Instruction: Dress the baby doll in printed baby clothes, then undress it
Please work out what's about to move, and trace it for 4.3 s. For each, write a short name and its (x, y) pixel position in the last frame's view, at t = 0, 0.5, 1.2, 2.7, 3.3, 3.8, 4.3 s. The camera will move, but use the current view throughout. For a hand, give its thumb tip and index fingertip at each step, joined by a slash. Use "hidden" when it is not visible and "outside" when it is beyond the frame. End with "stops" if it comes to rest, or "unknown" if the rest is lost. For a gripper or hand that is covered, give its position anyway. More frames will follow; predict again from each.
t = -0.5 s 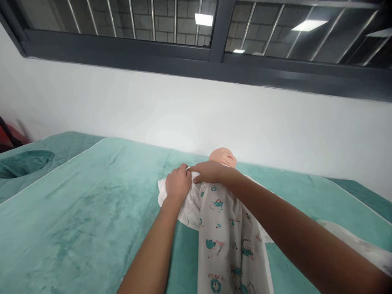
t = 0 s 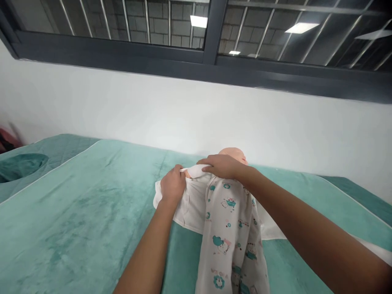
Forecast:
baby doll: (228, 181) (230, 183) (222, 183) (225, 182) (225, 182) (218, 179) (201, 175)
white baby shirt: (193, 204) (194, 204) (187, 204) (254, 206) (267, 215) (276, 220) (266, 217)
left hand: (180, 172)/(182, 171) (179, 177)/(184, 170) (174, 175)/(179, 172) (176, 180)/(178, 176) (244, 187)/(245, 185) (248, 194)/(247, 190) (231, 178)/(233, 173)
right hand: (204, 168)/(198, 167) (205, 166)/(200, 164) (193, 174)/(192, 172) (263, 192)/(256, 182) (256, 188)/(253, 185) (259, 187)/(254, 184) (267, 187)/(260, 183)

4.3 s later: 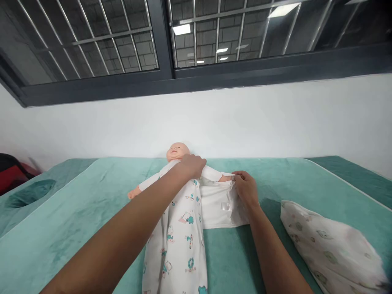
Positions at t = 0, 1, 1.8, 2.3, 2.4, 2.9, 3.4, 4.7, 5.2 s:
baby doll: (178, 176) (185, 180) stops
left hand: (197, 175)/(202, 170) (183, 175)/(186, 173) (172, 186)/(167, 184) (169, 184)/(162, 195) (169, 184)/(162, 196) (169, 185)/(158, 196) (170, 185)/(161, 197) stops

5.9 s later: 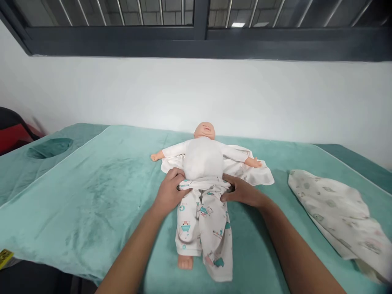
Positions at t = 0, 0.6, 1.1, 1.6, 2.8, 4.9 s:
baby doll: (204, 165) (204, 165) (204, 165) (204, 165) (204, 165) (134, 151)
teal cartoon-print baby pants: (204, 220) (205, 218) (207, 224) (208, 230) (205, 245) (179, 202)
left hand: (189, 186)/(187, 185) (188, 196)/(184, 192) (181, 211)/(174, 216) outside/(191, 221) (187, 252)/(170, 247) unknown
right hand: (220, 197)/(214, 185) (218, 202)/(222, 197) (221, 211)/(231, 220) (211, 289)/(226, 221) unknown

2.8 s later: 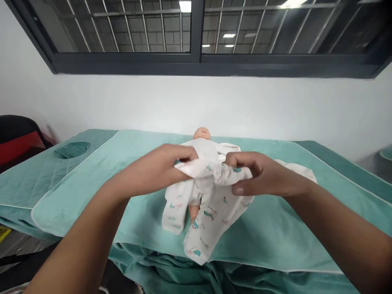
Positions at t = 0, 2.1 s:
baby doll: (203, 153) (143, 150)
teal cartoon-print baby pants: (205, 200) (184, 188)
right hand: (233, 188)/(232, 180) (148, 130)/(153, 128)

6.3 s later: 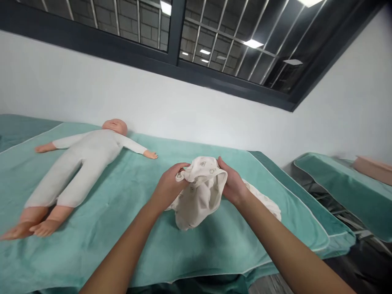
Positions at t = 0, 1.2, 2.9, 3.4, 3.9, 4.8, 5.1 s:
baby doll: (89, 155) (89, 155) (80, 144) (102, 118) (184, 161) (180, 165) (175, 164)
olive-print baby shirt: (199, 189) (175, 191) (160, 176) (160, 176) (160, 176) (155, 185) (156, 184)
left hand: (190, 177)/(189, 166) (137, 165)/(148, 161) (82, 146)/(89, 152) unknown
right hand: (219, 159)/(207, 158) (237, 173)/(229, 169) unknown

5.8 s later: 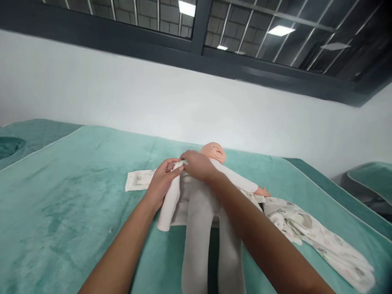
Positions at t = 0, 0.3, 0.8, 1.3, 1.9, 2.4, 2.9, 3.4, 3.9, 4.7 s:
baby doll: (211, 198) (211, 194) (209, 191) (194, 193) (188, 189) (183, 193) (182, 194) (192, 197) (186, 206) (186, 206)
olive-print baby shirt: (175, 200) (176, 195) (184, 193) (199, 196) (219, 199) (220, 204) (229, 196) (223, 192) (196, 181) (195, 198)
olive-print baby pants: (315, 237) (315, 237) (315, 237) (315, 237) (315, 237) (315, 237) (315, 237) (315, 237) (315, 237) (264, 213)
left hand: (182, 167)/(180, 161) (174, 166)/(175, 168) (188, 152)/(184, 162) unknown
right hand: (185, 164)/(185, 165) (233, 169)/(235, 185) (232, 175)/(227, 189) (214, 181)/(208, 177) (212, 187)/(204, 176) (236, 180)/(239, 184) (262, 165)/(257, 168) (221, 160)/(214, 153) (194, 215)/(182, 192) (311, 181)/(298, 177)

